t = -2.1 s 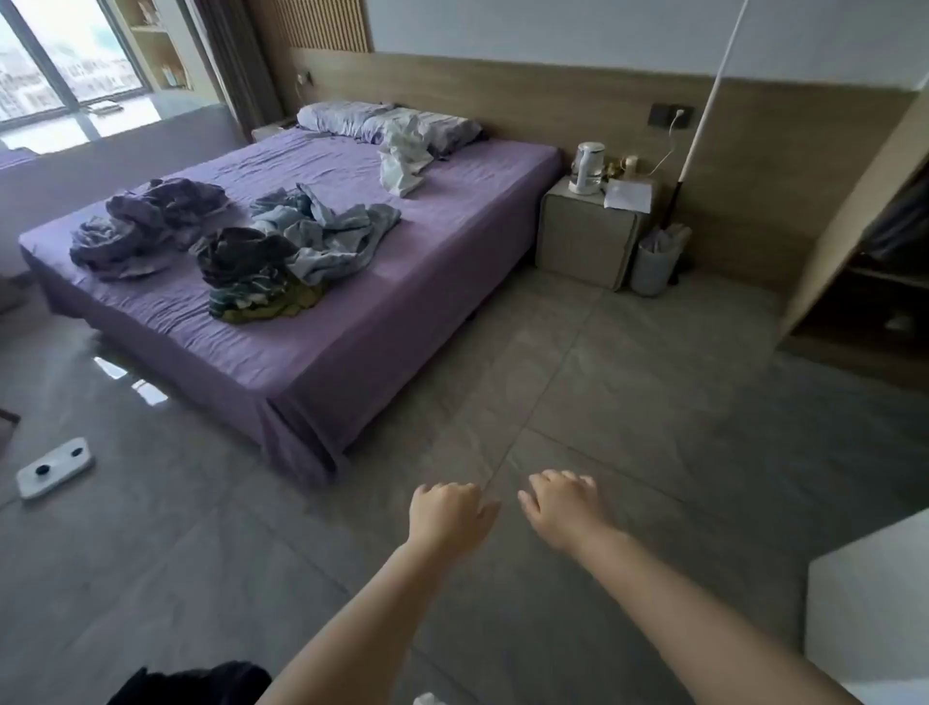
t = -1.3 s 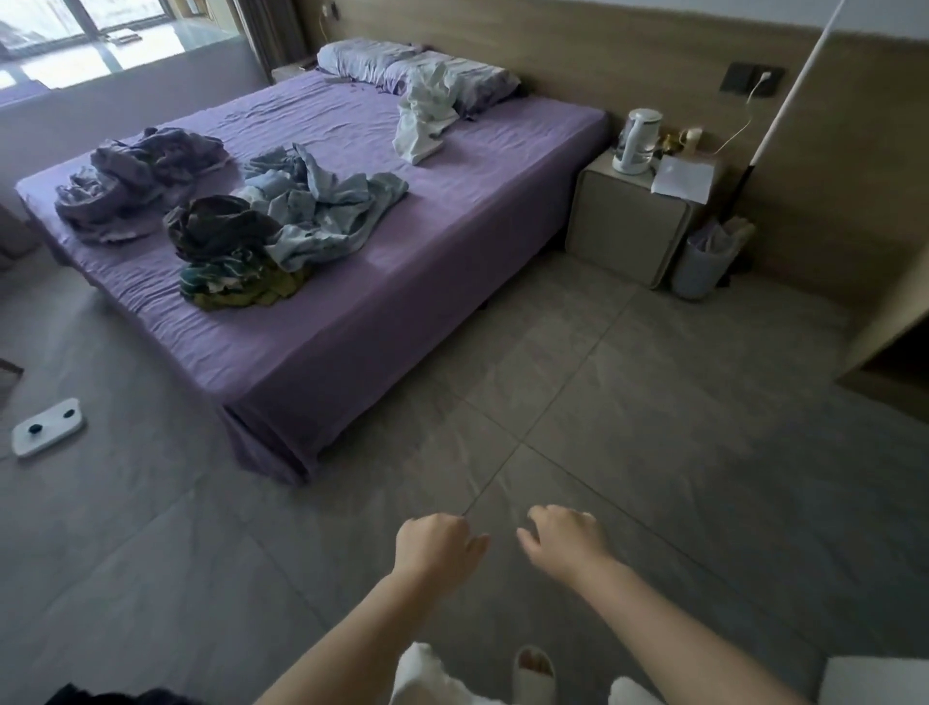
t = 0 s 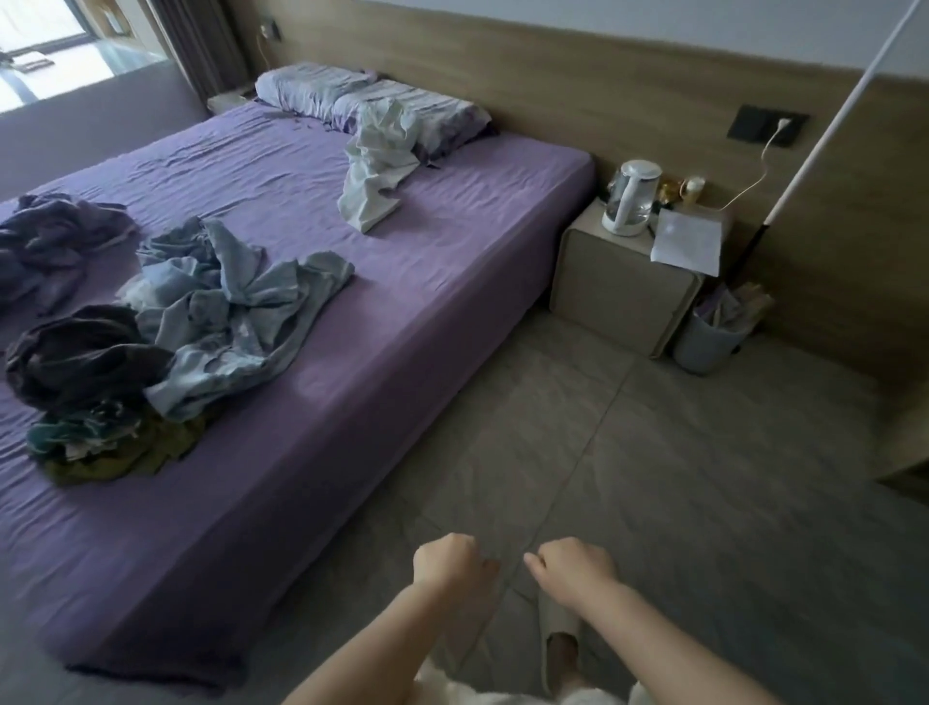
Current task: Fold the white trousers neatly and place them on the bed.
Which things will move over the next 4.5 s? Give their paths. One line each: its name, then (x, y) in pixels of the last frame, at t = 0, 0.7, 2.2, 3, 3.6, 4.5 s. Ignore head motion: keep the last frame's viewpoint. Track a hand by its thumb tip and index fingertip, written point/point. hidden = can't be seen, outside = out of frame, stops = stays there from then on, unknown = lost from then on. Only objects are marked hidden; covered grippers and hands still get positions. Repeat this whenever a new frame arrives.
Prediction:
left hand: (494, 554)/(473, 565) (511, 361)/(495, 382) (490, 198)/(485, 211) (437, 182)/(435, 195) (411, 156)/(411, 168) (369, 157)/(364, 165)
right hand: (525, 547)/(541, 560) (541, 348)/(552, 363) (508, 192)/(515, 197) (455, 168)/(462, 173) (424, 149)/(431, 150) (376, 144)/(378, 145)

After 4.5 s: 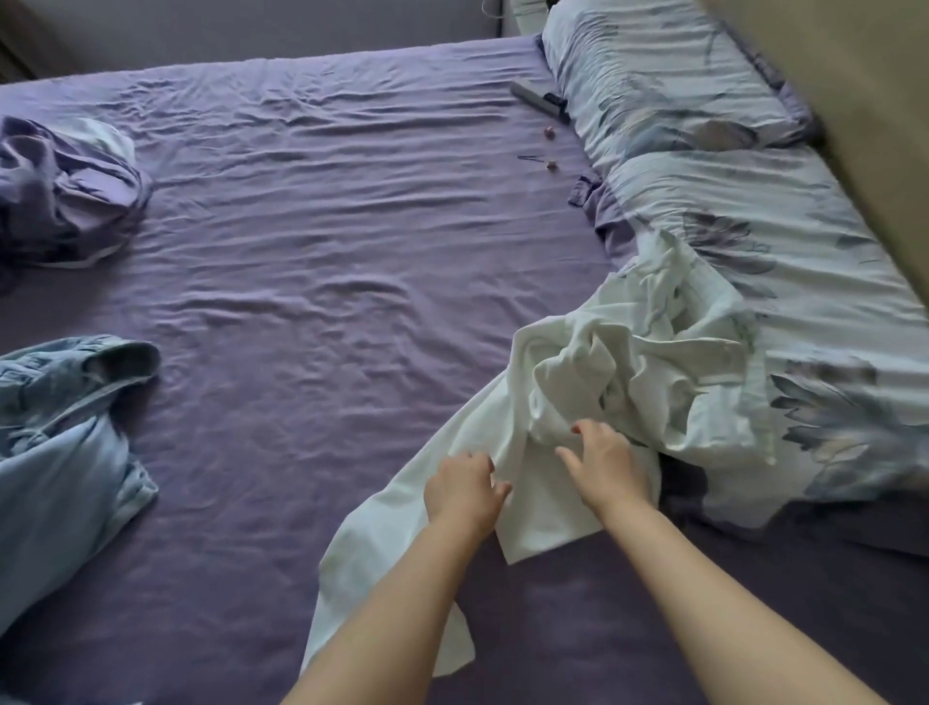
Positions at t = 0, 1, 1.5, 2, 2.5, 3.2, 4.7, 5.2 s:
white trousers: (581, 400) (553, 445) (532, 604) (546, 621) (546, 621) (551, 607) outside outside
left hand: (507, 473)/(488, 464) (448, 530)/(438, 542) outside outside (554, 533)/(555, 487) (517, 482)/(498, 478) outside outside
right hand: (560, 443)/(574, 428) (580, 539)/(578, 546) outside outside (657, 616)/(665, 579) (605, 567)/(603, 561) outside/(405, 673) outside/(400, 690)

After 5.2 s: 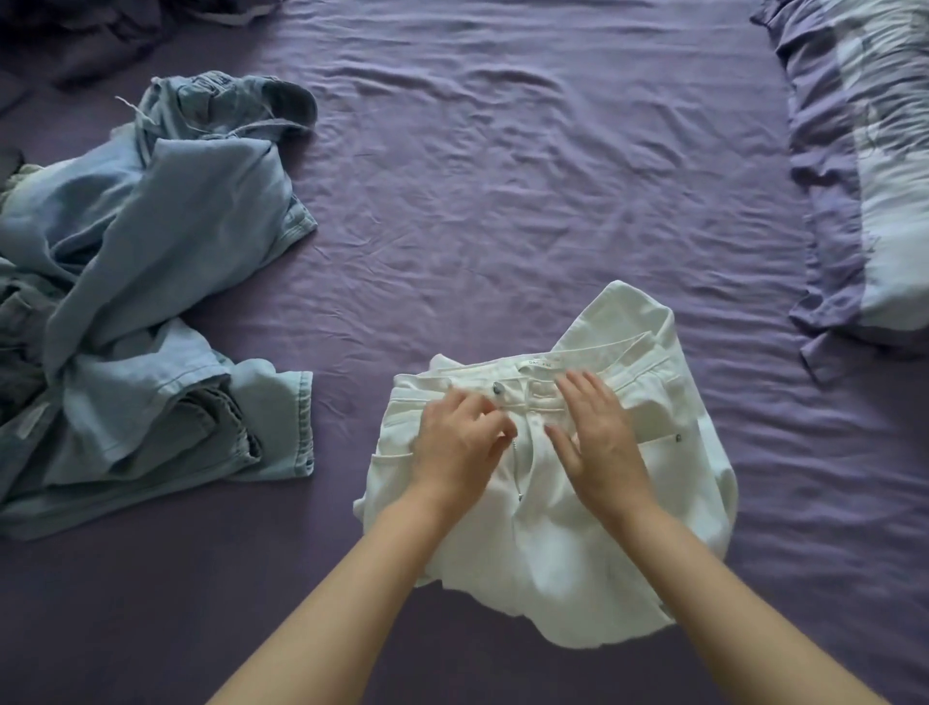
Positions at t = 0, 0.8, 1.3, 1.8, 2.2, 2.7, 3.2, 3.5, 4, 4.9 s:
white trousers: (544, 487) (548, 476) (548, 468) (543, 464) (548, 466) (549, 465) (552, 467) (551, 464) (553, 463) (550, 484)
left hand: (502, 440)/(505, 429) (515, 493)/(515, 488) (517, 448)/(520, 451) (508, 434)/(511, 421) (512, 461)/(517, 446) (510, 469)/(508, 462) (511, 452)/(512, 447) (506, 452)/(511, 446) (511, 423)/(516, 421) (496, 377)/(480, 355)
right hand: (550, 421)/(558, 381) (524, 511)/(540, 445) (510, 495)/(544, 452) (507, 509)/(541, 442) (511, 503)/(546, 445) (519, 493)/(529, 448) (517, 464)/(548, 424) (514, 484)/(557, 432) (509, 474)/(537, 429) (522, 432)/(519, 418)

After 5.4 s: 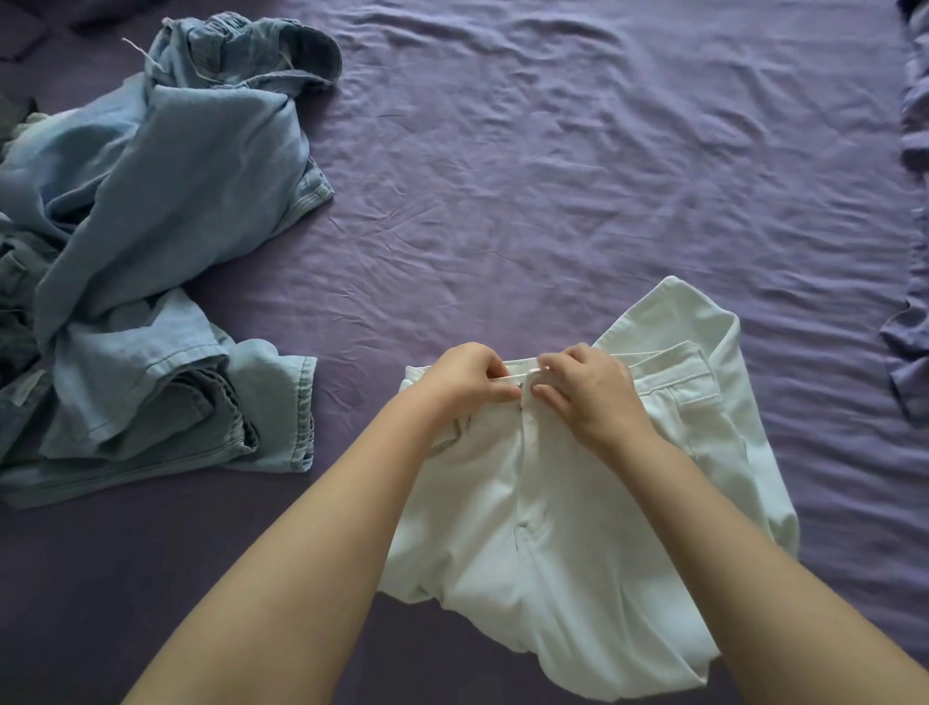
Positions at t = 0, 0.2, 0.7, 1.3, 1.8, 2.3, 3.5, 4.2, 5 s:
white trousers: (573, 516) (575, 518) (593, 544) (657, 667) outside hidden outside hidden hidden
left hand: (516, 390)/(501, 397) (532, 382)/(516, 404) (573, 388)/(552, 405) (645, 484)/(612, 517) (801, 578)/(738, 647) unknown
right hand: (536, 378)/(539, 352) (544, 389)/(547, 385) (569, 395)/(564, 376) (653, 506)/(635, 465) (787, 631)/(732, 531) unknown

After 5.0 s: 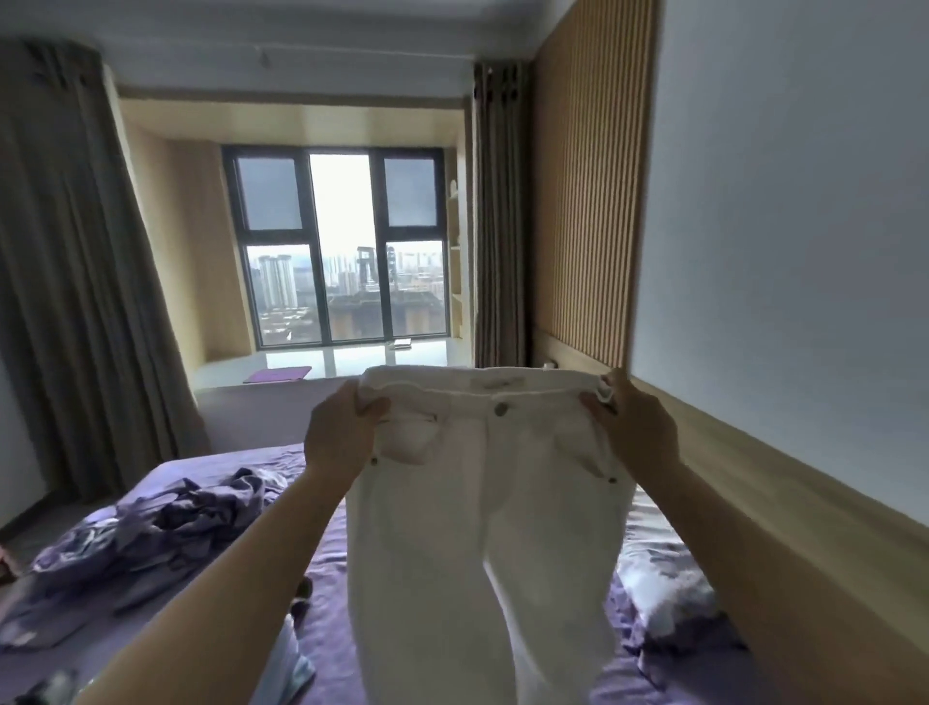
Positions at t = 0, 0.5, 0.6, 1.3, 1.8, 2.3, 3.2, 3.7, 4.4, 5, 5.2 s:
white trousers: (486, 545) (495, 461) (500, 469) (500, 542) (486, 563) (472, 550) outside outside outside outside outside
left hand: (385, 394)/(373, 398) (388, 287)/(380, 295) (400, 298)/(388, 315) (489, 387)/(486, 391) (484, 405)/(485, 419) (416, 388)/(436, 390) (396, 508)/(339, 549) (304, 503)/(230, 583) outside outside outside
right hand: (585, 389)/(603, 386) (614, 275)/(625, 291) (614, 283)/(618, 297) (495, 394)/(512, 385) (506, 439)/(490, 405) (507, 450)/(497, 427) (397, 644)/(391, 607) (444, 621)/(459, 634) outside outside outside

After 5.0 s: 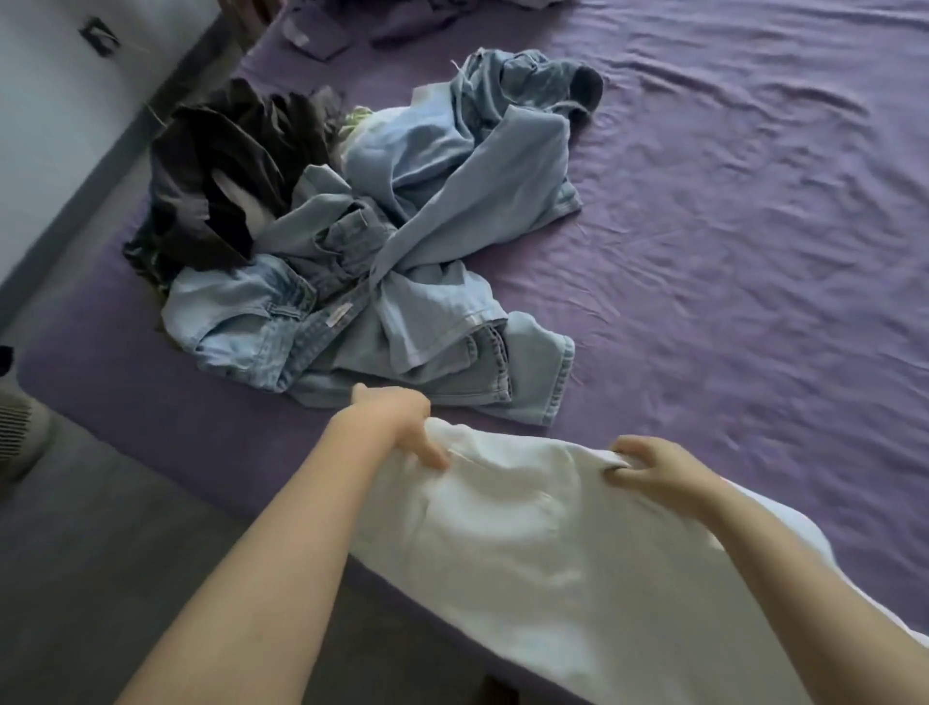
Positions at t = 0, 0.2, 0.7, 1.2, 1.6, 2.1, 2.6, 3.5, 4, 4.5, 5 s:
white trousers: (610, 574) (604, 575) (621, 581) (596, 564) (598, 577) (626, 577) (731, 623) (699, 538) (699, 538) (704, 553) (804, 595)
left hand: (447, 464)/(420, 435) (526, 440)/(534, 412) (597, 455)/(593, 443) (631, 435)/(639, 422) (741, 556)/(731, 534) (807, 567)/(742, 528) (879, 608)/(878, 586) outside (911, 673)/(907, 609) outside outside
right hand: (608, 474)/(605, 472) (590, 458)/(591, 446) (630, 480)/(645, 439) (712, 531)/(721, 514) (753, 565)/(799, 578) (842, 601)/(871, 607) outside outside outside outside outside

